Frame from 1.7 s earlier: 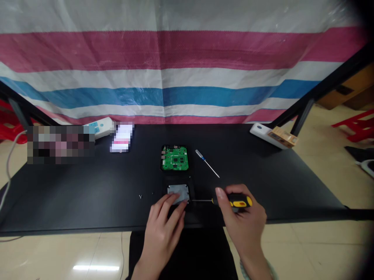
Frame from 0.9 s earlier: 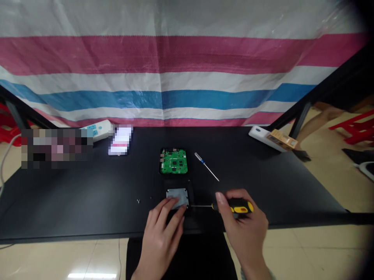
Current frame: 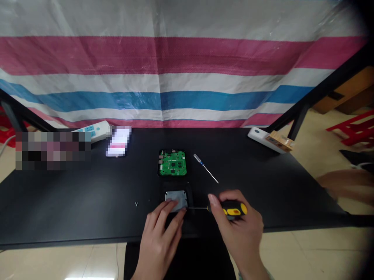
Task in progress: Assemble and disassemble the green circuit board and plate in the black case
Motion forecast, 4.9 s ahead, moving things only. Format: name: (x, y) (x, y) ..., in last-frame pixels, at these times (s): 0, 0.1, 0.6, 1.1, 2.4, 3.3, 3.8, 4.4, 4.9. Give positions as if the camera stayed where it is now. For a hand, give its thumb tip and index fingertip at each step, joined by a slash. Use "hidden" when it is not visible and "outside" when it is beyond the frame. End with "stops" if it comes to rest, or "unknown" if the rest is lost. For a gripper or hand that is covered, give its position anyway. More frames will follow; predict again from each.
yellow and black screwdriver: (226, 208) (223, 207) (196, 198) (198, 195) (196, 192) (197, 193) (196, 198) stops
right hand: (211, 193)/(218, 204) (207, 191)/(215, 201) (180, 189)/(192, 200) (183, 186)/(187, 189) (197, 193)/(187, 176) (202, 191)/(190, 174) (201, 196)/(187, 180) (195, 196)/(184, 183) (194, 195)/(183, 188)

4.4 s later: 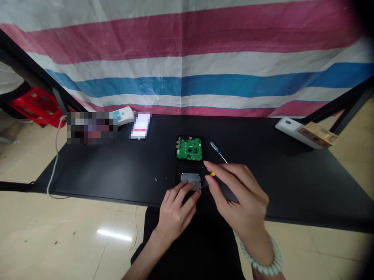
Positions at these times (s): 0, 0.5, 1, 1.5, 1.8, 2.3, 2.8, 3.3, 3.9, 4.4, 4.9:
yellow and black screwdriver: (213, 176) (213, 178) (220, 178) (220, 178) (213, 174) (215, 180) (217, 176) (216, 177) (247, 183) (241, 179) (243, 179)
left hand: (192, 201)/(200, 192) (191, 201)/(198, 193) (192, 201)/(199, 192) (192, 200)/(198, 193) (192, 200)/(197, 197) (192, 200)/(197, 195) (191, 200)/(197, 197) (191, 200)/(197, 195) (191, 201)/(197, 196) (157, 184)/(159, 180) (164, 178)/(165, 178)
right hand: (213, 176)/(205, 163) (211, 175)/(202, 167) (214, 174)/(209, 165) (210, 174)/(206, 169) (219, 178)/(204, 166) (218, 182)/(203, 170) (219, 173)/(208, 160) (214, 175)/(209, 168) (244, 170)/(251, 176) (253, 170)/(248, 176) (254, 171)/(248, 176)

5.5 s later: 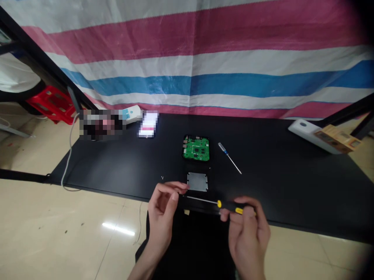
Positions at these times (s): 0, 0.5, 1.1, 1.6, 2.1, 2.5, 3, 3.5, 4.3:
yellow and black screwdriver: (230, 207) (230, 219) (229, 223) (230, 228) (233, 228) (225, 229) (228, 224) (239, 200) (223, 185)
tiny dark screw: (177, 192) (179, 198) (182, 199) (183, 202) (184, 203) (183, 200) (185, 197) (195, 184) (187, 181)
left hand: (175, 192)/(176, 198) (178, 195)/(175, 202) (181, 197)/(177, 204) (180, 198)/(176, 205) (183, 198)/(178, 206) (183, 196)/(178, 203) (184, 195)/(183, 202) (176, 196)/(177, 194) (183, 193)/(188, 181)
right hand: (246, 204)/(237, 202) (243, 218)/(237, 215) (241, 226)/(237, 221) (241, 233)/(237, 226) (241, 232)/(240, 226) (234, 238)/(230, 232) (232, 225)/(233, 216) (241, 194)/(242, 193) (213, 179)/(218, 178)

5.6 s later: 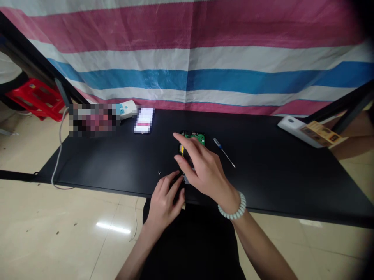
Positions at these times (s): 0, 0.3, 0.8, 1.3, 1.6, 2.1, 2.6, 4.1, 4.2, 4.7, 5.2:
yellow and black screwdriver: (183, 152) (187, 159) (196, 162) (192, 157) (224, 163) (238, 176) (236, 177) (223, 175) stops
left hand: (180, 189)/(185, 177) (181, 189)/(185, 177) (181, 189)/(185, 176) (181, 189)/(185, 175) (180, 188)/(184, 175) (184, 174)/(186, 174) (182, 177)/(187, 177) (179, 176)/(185, 177) (178, 175)/(185, 176) (179, 177)/(185, 176) (182, 178)/(186, 177)
right hand: (181, 155)/(173, 135) (181, 158)/(173, 145) (186, 158)/(178, 151) (185, 158)/(180, 150) (226, 152)/(225, 150) (255, 165)/(246, 168) (254, 165)/(244, 168) (233, 165)/(229, 168) stops

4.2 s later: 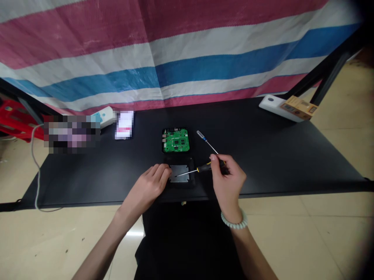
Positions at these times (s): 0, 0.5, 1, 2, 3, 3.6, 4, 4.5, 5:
yellow and black screwdriver: (206, 167) (206, 167) (205, 166) (204, 164) (172, 161) (158, 166) (161, 162) (162, 157) (162, 159)
left hand: (163, 176)/(171, 176) (165, 178)/(171, 176) (167, 178)/(172, 176) (175, 193)/(173, 179) (173, 193)/(172, 187) stops
right hand: (213, 156)/(212, 160) (212, 157)/(210, 161) (211, 156)/(210, 161) (213, 153)/(210, 151) (165, 160)/(163, 152) (150, 164)/(139, 154) (162, 159)/(144, 147) (156, 159)/(150, 150) (160, 159)/(147, 147)

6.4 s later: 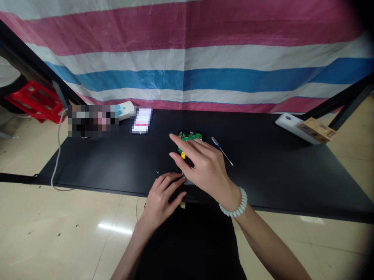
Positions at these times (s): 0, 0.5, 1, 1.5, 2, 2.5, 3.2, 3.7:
yellow and black screwdriver: (183, 156) (191, 160) (186, 163) (238, 162) (231, 173) (236, 133) (227, 150) (227, 150)
left hand: (183, 191)/(186, 180) (183, 192)/(187, 180) (183, 191)/(186, 181) (181, 192)/(186, 180) (140, 177)/(143, 173) (166, 123)/(170, 121) (171, 132)/(175, 129) (172, 132)/(176, 129)
right hand: (177, 155)/(170, 138) (179, 156)/(182, 155) (170, 159)/(188, 165) (241, 160)/(237, 156) (227, 174)/(224, 164) (234, 135)/(229, 133) (229, 141)/(227, 138) (227, 137)/(225, 129)

